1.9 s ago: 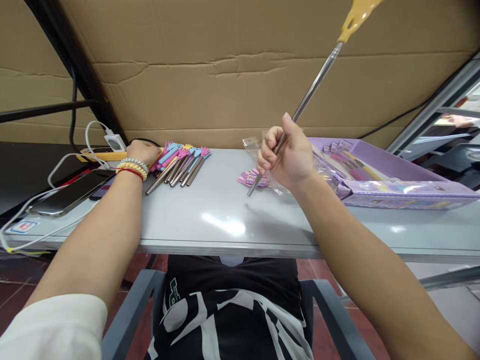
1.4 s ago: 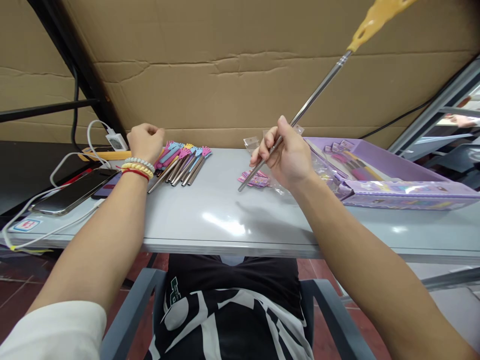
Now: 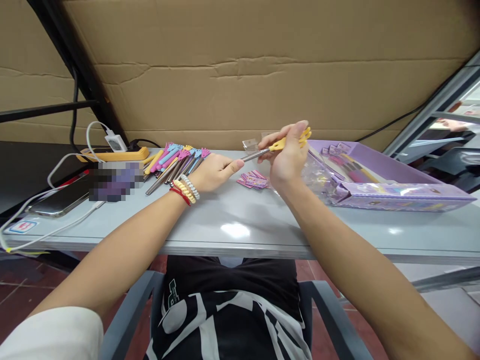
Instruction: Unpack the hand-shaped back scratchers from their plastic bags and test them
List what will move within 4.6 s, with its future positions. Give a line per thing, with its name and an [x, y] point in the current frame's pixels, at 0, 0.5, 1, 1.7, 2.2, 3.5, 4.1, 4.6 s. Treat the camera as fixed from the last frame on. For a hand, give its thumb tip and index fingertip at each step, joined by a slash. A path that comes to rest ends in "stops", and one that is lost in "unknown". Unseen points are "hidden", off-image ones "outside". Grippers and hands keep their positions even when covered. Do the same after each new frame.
yellow hand-shaped back scratcher with bare metal shaft: [259, 153] [255, 153] [255, 153] [255, 154] [250, 150] [196, 150] [196, 155] [197, 155]
left hand: [247, 161]/[220, 172] [242, 162]/[230, 180] [241, 163]/[229, 180] [240, 166]/[229, 180] [237, 167]/[224, 174] [199, 160]/[192, 164] [200, 163]/[191, 165] [203, 162]/[194, 165]
right hand: [310, 111]/[280, 137] [280, 115]/[261, 145] [272, 117]/[260, 145] [262, 123]/[261, 148] [260, 128]/[274, 138] [251, 144]/[261, 134] [246, 149]/[255, 137] [245, 152]/[251, 141]

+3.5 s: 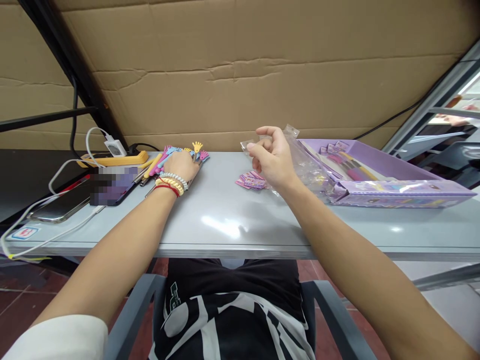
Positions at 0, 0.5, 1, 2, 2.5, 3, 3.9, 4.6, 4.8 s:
yellow hand-shaped telescopic back scratcher: hidden hidden hidden hidden hidden hidden [219, 146] [204, 141] [206, 142]
clear plastic bag with purple header: hidden hidden hidden hidden hidden hidden [206, 139] [194, 136] [197, 138]
yellow handle sleeve: hidden hidden hidden hidden hidden hidden [241, 157] [226, 151] [229, 154]
left hand: [197, 163]/[191, 166] [199, 165]/[190, 168] [201, 165]/[193, 167] [227, 173]/[224, 172] [229, 177]/[225, 177] [229, 178]/[226, 178] [235, 151]/[230, 166] [216, 134]/[208, 146] [219, 137]/[210, 148]
right hand: [247, 146]/[257, 135] [243, 151]/[251, 139] [241, 154]/[248, 142] [341, 122]/[345, 124] [365, 175]/[369, 172] [364, 166]/[378, 164] [245, 161]/[238, 156] [253, 172]/[250, 176] [251, 170]/[247, 172]

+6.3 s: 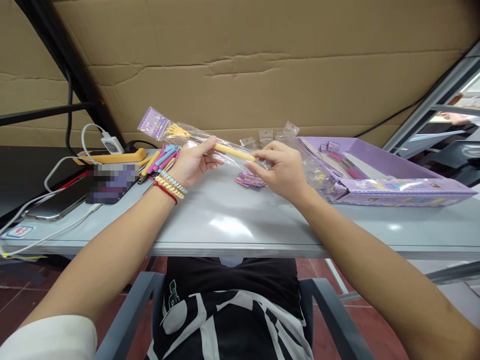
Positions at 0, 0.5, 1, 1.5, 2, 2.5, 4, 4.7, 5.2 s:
yellow hand-shaped telescopic back scratcher: [211, 144] [224, 135] [280, 116] [324, 95] [317, 76] [314, 101] [254, 158] [252, 159] [251, 164]
clear plastic bag with purple header: [204, 141] [211, 134] [211, 127] [220, 202] [224, 206] [218, 203] [213, 208] stops
yellow handle sleeve: [235, 152] [246, 140] [307, 113] [344, 109] [323, 106] [300, 130] [239, 163] [236, 166] [232, 167]
left hand: [222, 134]/[218, 145] [163, 116]/[186, 126] [159, 126]/[158, 133] [198, 145]/[193, 142] [215, 162]/[214, 156] [231, 175]/[224, 171] [244, 165]/[243, 169] [248, 169]/[243, 170] [248, 171]/[230, 177]
right hand: [247, 163]/[249, 162] [265, 147]/[267, 149] [338, 104]/[336, 114] [361, 116]/[362, 119] [322, 120]/[327, 111] [295, 117]/[288, 130] [255, 156]/[252, 154] [248, 166]/[253, 159] [245, 170]/[254, 164]

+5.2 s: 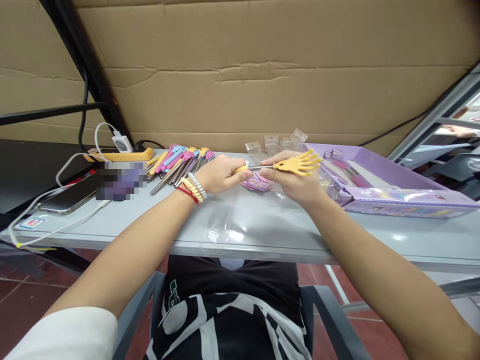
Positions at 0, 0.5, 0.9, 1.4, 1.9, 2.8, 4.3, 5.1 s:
yellow hand-shaped telescopic back scratcher: [259, 167] [257, 167] [256, 169] [296, 153] [309, 123] [313, 133] [318, 130] [319, 128]
yellow handle sleeve: [240, 170] [237, 168] [236, 170] [223, 160] hidden hidden [245, 171] [245, 173]
left hand: [255, 174]/[236, 179] [253, 173]/[232, 174] [253, 175]/[232, 179] [241, 165]/[219, 167] [247, 157]/[233, 170] [256, 169]/[247, 177] [255, 176]/[248, 178] [264, 185]/[253, 178]
right hand: [253, 173]/[262, 167] [257, 175]/[265, 169] [251, 174]/[257, 168] [298, 156]/[304, 151] [277, 138]/[282, 130] [259, 130]/[270, 158] [257, 137]/[276, 159] [259, 137]/[280, 159]

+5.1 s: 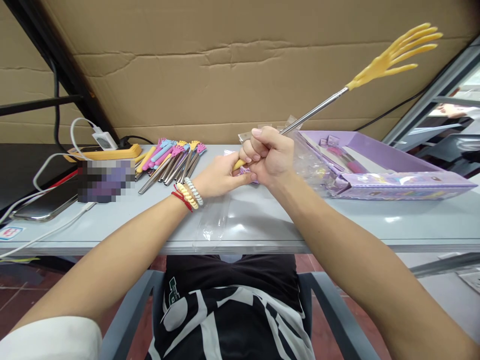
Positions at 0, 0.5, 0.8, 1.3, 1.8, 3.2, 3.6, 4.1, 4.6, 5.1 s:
yellow hand-shaped telescopic back scratcher: [313, 111] [313, 111] [317, 110] [321, 112] [325, 115] [332, 122] [344, 119] [336, 108] [343, 105] [343, 102]
yellow handle sleeve: [238, 165] [238, 166] [239, 167] [240, 169] [240, 167] [239, 165] [245, 158] [243, 164] [245, 162] [241, 158]
left hand: [257, 177]/[246, 170] [257, 176]/[240, 175] [259, 175]/[236, 175] [258, 178]/[241, 179] [257, 176]/[241, 180] [254, 171]/[242, 167] [262, 165]/[238, 156] [253, 170]/[251, 160] [258, 167]/[247, 156] [263, 169]/[241, 161]
right hand: [249, 125]/[273, 148] [244, 129]/[273, 148] [244, 135]/[274, 147] [244, 139]/[276, 151] [249, 139]/[277, 153] [253, 131]/[277, 152] [276, 111]/[287, 147] [262, 128]/[280, 151] [268, 121]/[284, 146] [276, 116]/[283, 142]

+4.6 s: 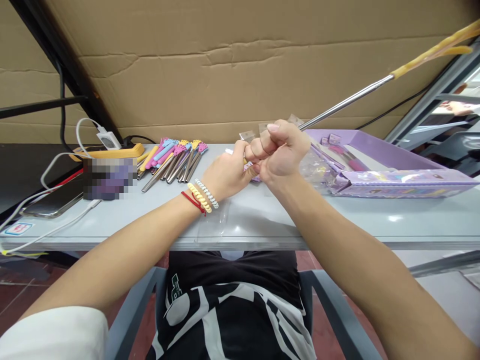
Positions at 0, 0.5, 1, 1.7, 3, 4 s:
yellow hand-shaped telescopic back scratcher: [341, 104] [342, 101] [335, 94] [353, 104] [384, 90] [375, 56]
yellow handle sleeve: [245, 161] [241, 156] [243, 159] [236, 161] hidden [156, 134]
left hand: [258, 166]/[247, 155] [264, 168]/[241, 160] [256, 170]/[245, 160] [262, 170]/[233, 171] [240, 166]/[236, 176] [164, 136]/[158, 132]
right hand: [268, 120]/[284, 144] [275, 115]/[283, 141] [244, 141]/[274, 142] [271, 108]/[289, 138] [340, 84]/[344, 119] [299, 99]/[309, 128]

